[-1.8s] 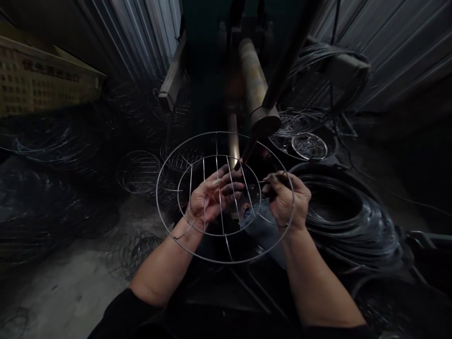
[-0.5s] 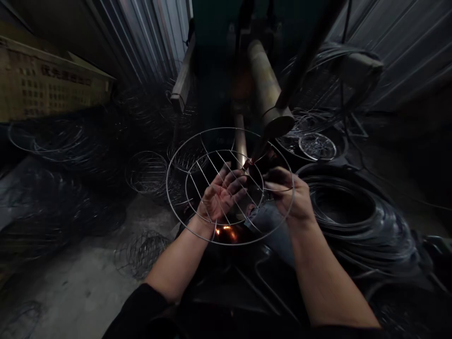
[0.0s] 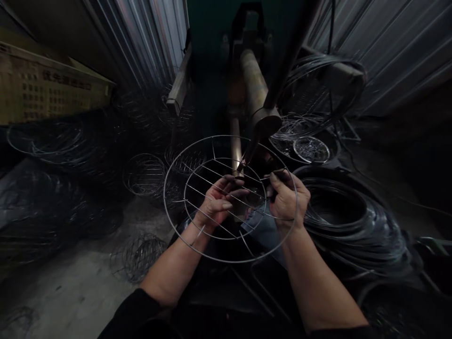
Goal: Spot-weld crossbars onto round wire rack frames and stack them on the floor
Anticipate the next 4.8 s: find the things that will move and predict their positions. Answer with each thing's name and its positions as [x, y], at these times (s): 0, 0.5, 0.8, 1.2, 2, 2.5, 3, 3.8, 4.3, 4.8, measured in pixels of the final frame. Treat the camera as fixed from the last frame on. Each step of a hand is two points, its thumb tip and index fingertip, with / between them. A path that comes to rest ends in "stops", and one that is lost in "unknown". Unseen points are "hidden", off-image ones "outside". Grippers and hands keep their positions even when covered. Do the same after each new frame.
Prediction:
round wire rack: [229, 198] [220, 185] [218, 183] [247, 206] [254, 206] [246, 210] [242, 208] [221, 195] [219, 192] [220, 189]
left hand: [232, 206]/[232, 178] [227, 191]/[222, 168] [224, 188]/[220, 167] [234, 214]/[234, 181] [219, 178]/[253, 184] [212, 186]/[244, 184] [213, 192]/[238, 186] [191, 180]/[213, 167] [187, 178]/[209, 164] [186, 177]/[211, 166]
right hand: [269, 173]/[274, 172] [255, 159]/[260, 158] [251, 157]/[256, 157] [265, 186]/[271, 175] [289, 181]/[295, 171] [286, 191]/[290, 184] [273, 176]/[277, 176] [255, 157]/[255, 161] [252, 155]/[251, 157] [253, 163]/[257, 159]

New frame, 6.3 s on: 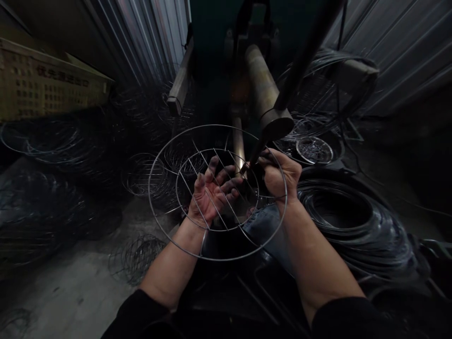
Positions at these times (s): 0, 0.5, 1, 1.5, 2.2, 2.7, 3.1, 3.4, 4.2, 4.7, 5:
left hand: [202, 168]/[217, 157] [207, 176]/[226, 164] [224, 197]/[221, 166] [217, 187]/[214, 161] [218, 186]/[215, 162] [225, 192]/[214, 167] [228, 192]/[214, 167] [236, 192]/[219, 167] [238, 192]/[220, 167] [235, 200]/[219, 170] [236, 207]/[220, 172]
right hand: [259, 158]/[257, 159] [267, 200]/[270, 185] [264, 175]/[268, 174] [258, 162]/[259, 161] [266, 193]/[275, 179] [270, 201]/[276, 195] [272, 197]/[278, 194] [274, 196]/[279, 194] [277, 194]/[279, 193] [274, 197]/[278, 194] [272, 197]/[275, 197]

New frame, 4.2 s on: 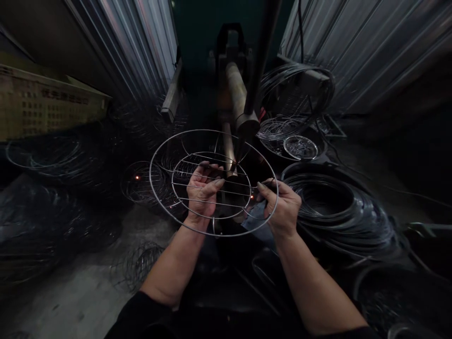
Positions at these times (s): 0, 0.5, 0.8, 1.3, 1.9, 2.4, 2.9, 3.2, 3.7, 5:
round wire rack: [213, 184] [213, 187] [214, 188] [215, 186] [218, 184] [217, 200] [195, 222] [179, 239] [176, 240] [173, 243]
left hand: [224, 181]/[209, 163] [223, 189]/[208, 166] [224, 195]/[209, 168] [221, 187]/[208, 167] [224, 185]/[209, 165] [208, 197]/[209, 203] [187, 230]/[183, 223] [184, 266]/[156, 233] [179, 267]/[153, 235] [118, 273]/[132, 261]
right hand: [259, 182]/[262, 182] [258, 185]/[261, 184] [256, 187]/[260, 187] [257, 184]/[262, 184] [257, 183]/[263, 183] [256, 234]/[263, 228] [226, 248]/[231, 233] [218, 279]/[221, 254] [221, 268]/[226, 259] [194, 271]/[205, 245]

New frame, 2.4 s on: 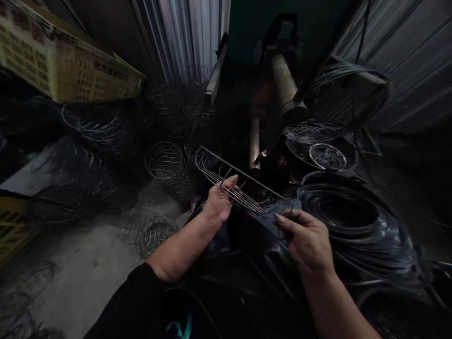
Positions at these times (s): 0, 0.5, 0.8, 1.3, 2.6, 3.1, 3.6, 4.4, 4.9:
round wire rack: [239, 186] [214, 201] [200, 210] [196, 211] [197, 211] [141, 244] [143, 236] stops
round wire rack: [165, 161] [165, 161] [165, 161] [165, 161] [165, 161] [165, 161] [165, 161] [166, 165] [208, 197]
left hand: [236, 178]/[234, 185] [211, 203]/[205, 198] [208, 228]/[187, 198] [203, 228]/[184, 198] [154, 221]/[163, 216] [137, 235]/[134, 234] [165, 215]/[162, 212] [170, 162]/[168, 159] [199, 240]/[209, 233]
right hand: [276, 217]/[283, 215] [242, 226]/[247, 216] [233, 249]/[237, 231] [236, 241]/[240, 235] [214, 236]/[224, 220] [224, 224]/[230, 220] [219, 224]/[224, 223] [222, 221]/[224, 220] [237, 208]/[235, 197]

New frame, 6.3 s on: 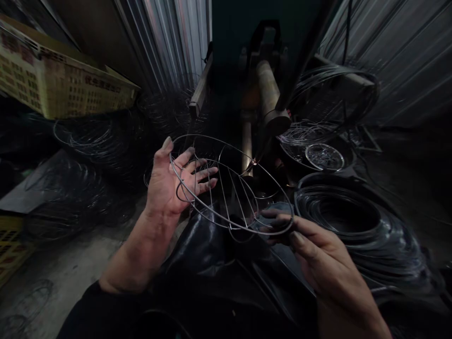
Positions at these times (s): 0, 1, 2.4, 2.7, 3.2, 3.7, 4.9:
round wire rack: [227, 188] [241, 185] [240, 191] [239, 191] [242, 191] [230, 187] [230, 194]
left hand: [167, 139]/[197, 149] [185, 157]/[211, 156] [181, 172]/[203, 164] [180, 172]/[203, 164] [203, 163]/[235, 161] [195, 168]/[224, 160] [235, 196]/[228, 169]
right hand: [284, 229]/[270, 216] [273, 227]/[271, 224] [258, 152]/[263, 148] [263, 161]/[268, 157] [279, 175]/[286, 174] [259, 156]/[266, 156] [262, 161]/[265, 161]

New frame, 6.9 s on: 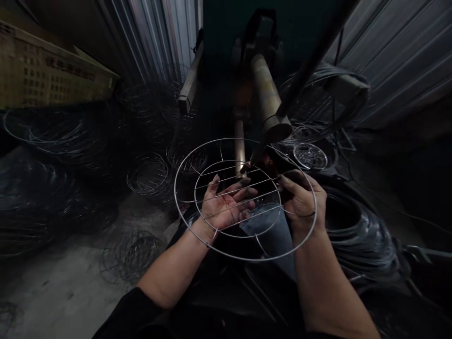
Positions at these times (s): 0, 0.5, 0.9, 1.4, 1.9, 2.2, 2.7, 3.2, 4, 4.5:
round wire rack: [244, 199] [251, 208] [229, 198] [225, 191] [227, 190] [228, 188] [230, 203] [228, 197] [228, 194] [229, 191]
left hand: [217, 174]/[248, 179] [232, 193]/[246, 182] [217, 188]/[221, 171] [214, 184]/[218, 169] [214, 183]/[218, 167] [210, 174]/[231, 170] [231, 201]/[233, 173] [231, 195]/[229, 167] [233, 195]/[231, 165] [242, 195]/[228, 165]
right hand: [282, 180]/[290, 173] [293, 196]/[299, 185] [264, 167]/[268, 164] [258, 158]/[262, 158] [256, 156]/[259, 155] [266, 188]/[271, 172] [264, 165]/[268, 163] [257, 157]/[260, 155] [260, 168]/[265, 160] [271, 170]/[276, 166]

